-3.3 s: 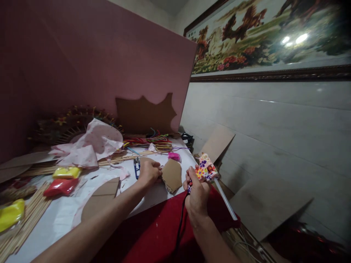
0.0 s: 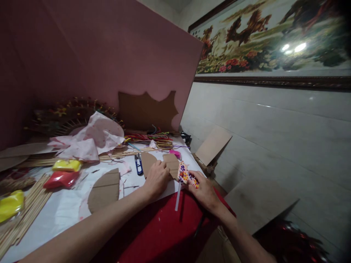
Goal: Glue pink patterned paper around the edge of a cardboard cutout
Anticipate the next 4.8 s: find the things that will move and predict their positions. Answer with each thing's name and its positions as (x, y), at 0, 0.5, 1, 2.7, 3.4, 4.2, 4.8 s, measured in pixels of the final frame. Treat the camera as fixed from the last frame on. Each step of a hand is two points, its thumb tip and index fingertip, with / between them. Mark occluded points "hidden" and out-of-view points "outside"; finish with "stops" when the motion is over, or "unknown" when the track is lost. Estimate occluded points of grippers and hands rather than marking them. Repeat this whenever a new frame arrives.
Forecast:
floral hot glue gun: (185, 175) (196, 170) (200, 170) (202, 170) (202, 170) (184, 169) (179, 166)
irregular cardboard scrap: (172, 165) (175, 168) (178, 172) (153, 87) (181, 164) (168, 161) (168, 161)
left hand: (170, 175)/(169, 176) (174, 179)/(173, 176) (182, 153)/(180, 149) (151, 112)/(156, 110) (172, 168)/(174, 173) (153, 165)/(156, 168) (152, 167)/(155, 168)
right hand: (189, 183)/(186, 172) (195, 174)/(196, 167) (198, 177)/(201, 168) (199, 178)/(204, 168) (200, 178)/(203, 168) (188, 177)/(185, 167) (181, 173)/(178, 164)

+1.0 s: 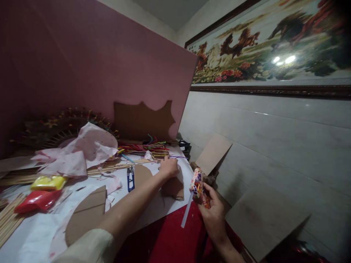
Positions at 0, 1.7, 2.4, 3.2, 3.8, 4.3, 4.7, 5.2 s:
floral hot glue gun: (198, 186) (200, 186) (200, 186) (179, 185) (174, 181) (180, 177) (176, 178) (172, 183)
irregular cardboard scrap: (173, 188) (144, 99) (177, 179) (163, 176) (163, 176) (168, 174) (159, 177) (159, 177)
left hand: (179, 165)/(178, 160) (143, 123)/(150, 121) (167, 184)/(169, 189) (145, 181)/(150, 183) (144, 184)/(148, 184) (167, 176)/(166, 168) (136, 172)/(139, 177) (81, 191)/(83, 190)
right hand: (195, 194)/(200, 184) (196, 196)/(202, 184) (198, 196)/(202, 184) (184, 194)/(182, 182) (177, 189)/(174, 178) (182, 186)/(179, 174) (178, 186)/(176, 175) (175, 187)/(174, 175)

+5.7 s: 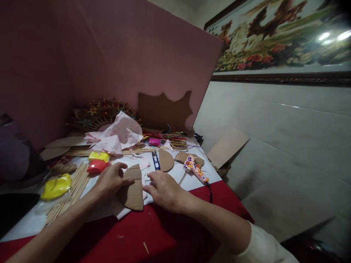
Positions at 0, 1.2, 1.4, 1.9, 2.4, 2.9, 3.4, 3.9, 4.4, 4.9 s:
large semicircular cardboard cutout: (132, 188) (143, 178) (143, 177) (132, 167) (134, 171) (135, 173) (135, 172) (134, 175) stops
pink patterned paper semicircle: (122, 210) (139, 190) (139, 187) (129, 179) (135, 181) (133, 184) (133, 183) (134, 186) (135, 186) (138, 188)
left hand: (134, 178)/(130, 170) (137, 173)/(143, 161) (141, 176)/(145, 171) (123, 156)/(124, 148) (131, 164)/(129, 154) (118, 155)/(125, 152) (125, 157)/(130, 150) (122, 157)/(128, 153) (132, 163)/(132, 157) (132, 164)/(132, 156)
right hand: (143, 189)/(146, 184) (148, 185)/(154, 186) (146, 186)/(156, 188) (151, 183)/(156, 176) (149, 179)/(152, 173) (149, 177)/(153, 177) (150, 177)/(154, 177) (149, 181)/(153, 181) (148, 180)/(153, 174) (157, 166)/(153, 182)

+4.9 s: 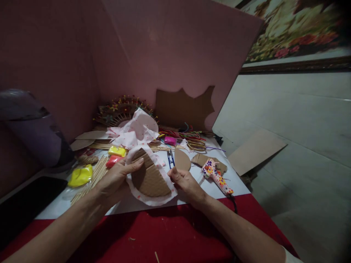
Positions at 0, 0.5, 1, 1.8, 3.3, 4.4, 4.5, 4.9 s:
large semicircular cardboard cutout: (149, 176) (152, 180) (155, 175) (150, 174) (152, 174) (147, 169) (147, 168) (146, 167)
pink patterned paper semicircle: (152, 200) (153, 203) (142, 186) (148, 198) (148, 199) (149, 195) (149, 194) (148, 192)
left hand: (146, 161)/(147, 154) (153, 168)/(155, 158) (143, 161)/(154, 154) (152, 166)/(153, 158) (155, 169)/(157, 159) (150, 160)/(153, 156) stops
right hand: (173, 167)/(168, 184) (161, 184)/(165, 185) (166, 181)/(171, 186) (166, 176)/(168, 188) (166, 177)/(169, 187) (179, 165)/(165, 177) (172, 168)/(165, 185) (174, 166)/(163, 185)

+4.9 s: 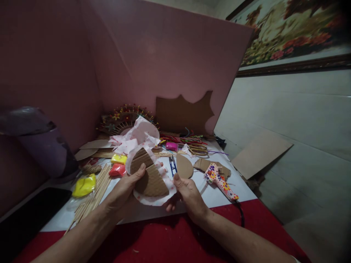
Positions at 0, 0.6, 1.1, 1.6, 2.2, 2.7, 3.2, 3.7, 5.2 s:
large semicircular cardboard cutout: (148, 175) (147, 175) (149, 176) (148, 175) (148, 175) (149, 177) (149, 177) (149, 179) (155, 184)
pink patterned paper semicircle: (151, 200) (150, 202) (151, 203) (150, 199) (150, 201) (149, 202) (150, 201) (149, 203) (155, 211)
left hand: (150, 166)/(156, 164) (151, 168)/(157, 164) (152, 170)/(152, 163) (152, 168)/(151, 165) (153, 172)/(155, 168) (133, 157)/(144, 152) (147, 169)/(150, 161) (150, 180)/(155, 165) (157, 178)/(159, 167)
right hand: (176, 173)/(166, 193) (163, 189)/(166, 195) (161, 194)/(166, 196) (163, 191)/(170, 201) (162, 189)/(169, 191) (163, 189)/(171, 194) (163, 189)/(172, 193) (163, 192)/(170, 196) (170, 182)/(171, 187)

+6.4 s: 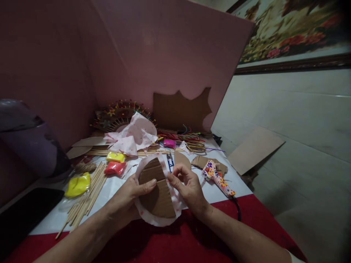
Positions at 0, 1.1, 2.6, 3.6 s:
large semicircular cardboard cutout: (155, 189) (151, 185) (138, 172) (156, 188)
pink patterned paper semicircle: (156, 220) (153, 214) (141, 196) (152, 215)
left hand: (160, 181)/(163, 172) (157, 175)/(157, 164) (143, 165)/(142, 150) (161, 181)/(161, 170)
right hand: (169, 174)/(174, 179) (175, 168)/(168, 177) (169, 194)/(156, 188) (168, 179)/(167, 182)

